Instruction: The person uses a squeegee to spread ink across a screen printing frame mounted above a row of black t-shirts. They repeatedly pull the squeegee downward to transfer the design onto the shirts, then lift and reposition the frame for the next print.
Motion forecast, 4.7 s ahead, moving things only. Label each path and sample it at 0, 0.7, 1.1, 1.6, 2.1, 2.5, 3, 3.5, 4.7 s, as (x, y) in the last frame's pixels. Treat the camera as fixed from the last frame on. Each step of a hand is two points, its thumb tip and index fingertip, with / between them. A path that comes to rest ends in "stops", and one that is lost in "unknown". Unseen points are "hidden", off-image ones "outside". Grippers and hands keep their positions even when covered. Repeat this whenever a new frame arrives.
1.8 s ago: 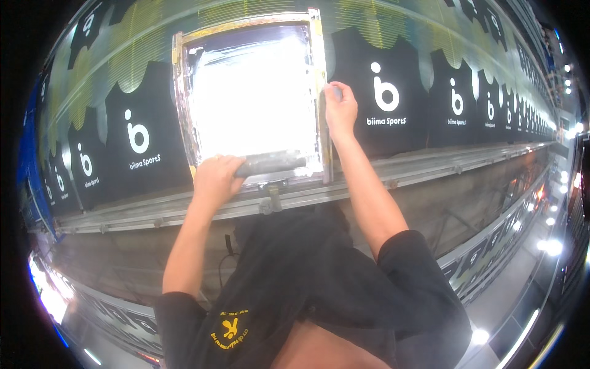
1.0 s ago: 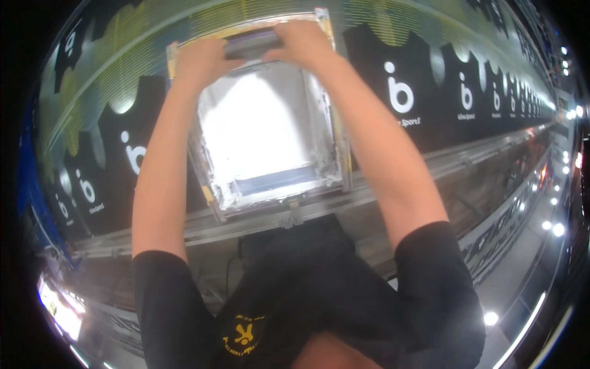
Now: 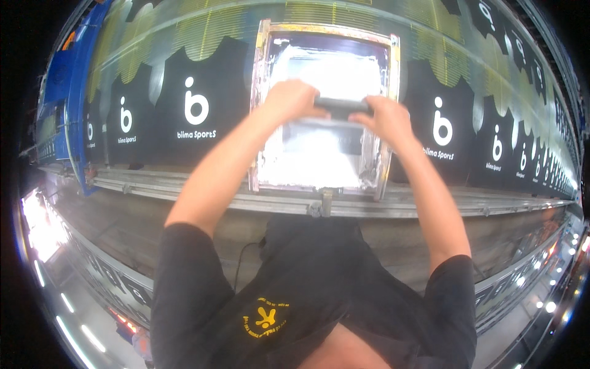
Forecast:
dark-handled squeegee: (337, 107) (330, 140) (344, 53) (334, 154) (339, 78) (339, 52) (311, 177) (321, 141) (201, 314)
screen printing frame: (324, 113) (324, 113) (324, 113) (324, 113) (325, 115) (326, 107) (315, 104) (413, 140) (275, 290)
left hand: (328, 120)/(307, 104) (320, 151)/(304, 138) (326, 58)/(314, 49) (326, 166)/(310, 150) (326, 87)/(311, 69) (323, 62)/(319, 48) (296, 188)/(308, 174) (309, 134)/(330, 137) (173, 333)/(203, 277)
right hand: (352, 119)/(368, 109) (344, 149)/(359, 140) (353, 63)/(369, 59) (346, 166)/(363, 157) (399, 114)/(400, 114) (405, 114)/(402, 116) (402, 106)/(399, 105) (498, 199)/(498, 189) (250, 279)/(264, 247)

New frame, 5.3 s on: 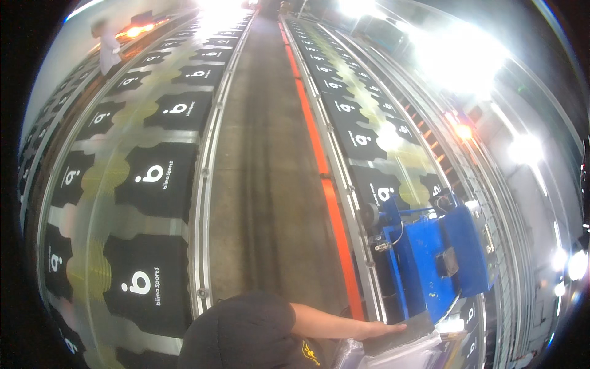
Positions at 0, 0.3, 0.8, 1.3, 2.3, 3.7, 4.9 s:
dark-handled squeegee: (398, 336) (414, 344) (416, 359) (418, 353) (404, 231) (389, 226) (418, 258)
screen printing frame: (410, 356) outside outside outside (430, 277) (401, 269) (410, 270)
left hand: (404, 326)/(393, 332) (418, 337)/(407, 348) (422, 349)/(407, 359) (426, 344)/(410, 354) (407, 219)/(407, 233) (384, 233)/(379, 224) (415, 256)/(419, 253)
right hand: outside outside outside outside (443, 322)/(442, 323) (411, 300)/(412, 305) (409, 303)/(410, 308)

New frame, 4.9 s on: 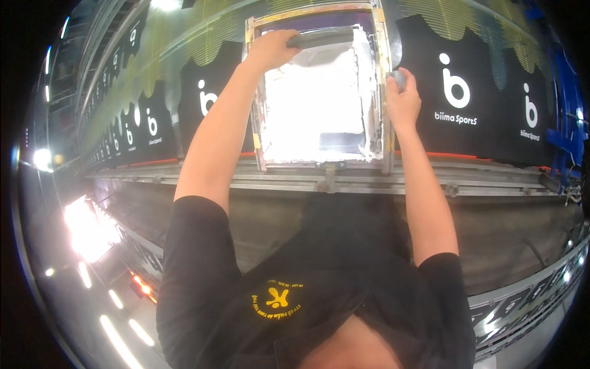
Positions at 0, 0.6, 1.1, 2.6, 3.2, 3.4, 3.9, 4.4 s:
dark-handled squeegee: (308, 40) (324, 109) (336, 29) (338, 49) (337, 108) (337, 101) (336, 62) (332, 120)
left hand: (301, 49)/(298, 37) (308, 117)/(310, 107) (327, 40)/(314, 29) (330, 61)/(311, 47) (329, 118)/(312, 109) (328, 112)/(310, 101) (327, 72)/(308, 63) (324, 134)/(313, 119)
right hand: (390, 79)/(401, 72) (396, 78)/(407, 70) (407, 64)/(427, 58) (354, 55)/(372, 43) (350, 115)/(367, 106) (350, 109)/(369, 97) (349, 70)/(368, 60) (345, 127)/(363, 117)

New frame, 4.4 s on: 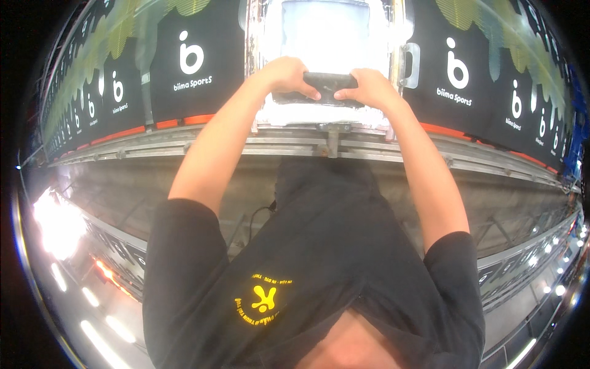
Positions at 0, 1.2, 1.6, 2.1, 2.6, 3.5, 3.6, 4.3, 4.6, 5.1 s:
dark-handled squeegee: (324, 89) (319, 112) (232, 116) (209, 38) (209, 4) (206, 119) (207, 106) (208, 77) (209, 50) (211, 65)
screen printing frame: (324, 50) (309, 50) (216, 57) (212, 62) (182, 65) stops
left hand: (316, 102)/(302, 87) (289, 121)/(296, 105) (213, 127)/(217, 107) (194, 49)/(194, 43) (200, 22)/(192, 17) (194, 126)/(190, 115) (196, 114)/(190, 103) (200, 84)/(191, 78) (199, 63)/(193, 53) (201, 74)/(192, 68)
right hand: (338, 97)/(355, 88) (413, 28)/(412, 29) (313, 32)/(318, 32) (287, 43)/(296, 43) (212, 11)/outside (227, 124)/(223, 108) (222, 111)/(224, 96) (216, 81)/(231, 70) (214, 56)/(237, 40) (218, 70)/(235, 59)

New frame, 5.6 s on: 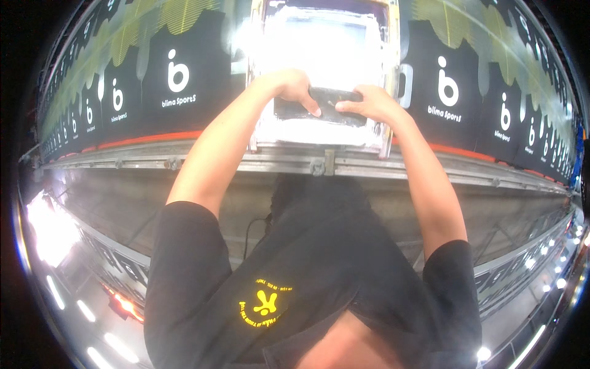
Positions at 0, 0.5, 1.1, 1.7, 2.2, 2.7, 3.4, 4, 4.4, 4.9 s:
dark-handled squeegee: (324, 105) (339, 13) (315, 132) (190, 134) (186, 25) (185, 39) (174, 136) (187, 43) (184, 77) (185, 81)
screen printing frame: (323, 68) (327, 70) (311, 72) (178, 78) (187, 80) (173, 81) stops
left hand: (313, 114)/(306, 98) (327, 24)/(323, 12) (291, 138)/(301, 124) (174, 144)/(176, 130) (178, 39)/(176, 32) (177, 52)/(171, 48) (167, 143)/(159, 135) (180, 58)/(172, 50) (176, 89)/(170, 79) (179, 91)/(167, 85)
right hand: (342, 101)/(355, 98) (407, 72)/(406, 80) (414, 46)/(413, 49) (262, 54)/(267, 55) (251, 56)/(266, 57) (193, 48)/(205, 38) (190, 141)/(190, 127) (194, 51)/(210, 40) (189, 81)/(207, 69) (193, 86)/(203, 77)

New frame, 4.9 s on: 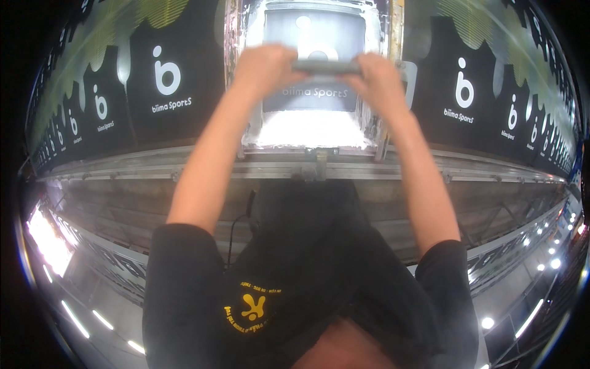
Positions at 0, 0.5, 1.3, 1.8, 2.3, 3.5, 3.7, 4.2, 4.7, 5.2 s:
dark-handled squeegee: (324, 67) (324, 111) (323, 12) (278, 139) (172, 141) (173, 114) (176, 148) (162, 51) (167, 82) (160, 16)
screen printing frame: (314, 66) (314, 66) (316, 62) (270, 65) (164, 83) stops
left hand: (308, 77)/(284, 65) (316, 122)/(300, 102) (304, 28)/(300, 13) (253, 147)/(260, 131) (161, 147)/(157, 137) (162, 119)/(156, 115) (164, 156)/(160, 149) (154, 69)/(148, 55) (161, 92)/(152, 84) (152, 32)/(149, 20)
right hand: (340, 77)/(359, 71) (345, 115)/(360, 106) (417, 55)/(416, 57) (400, 36)/(400, 34) (249, 51)/(258, 47) (190, 115)/(187, 106) (203, 157)/(191, 145) (170, 59)/(187, 38) (178, 87)/(189, 74) (168, 24)/(190, 9)

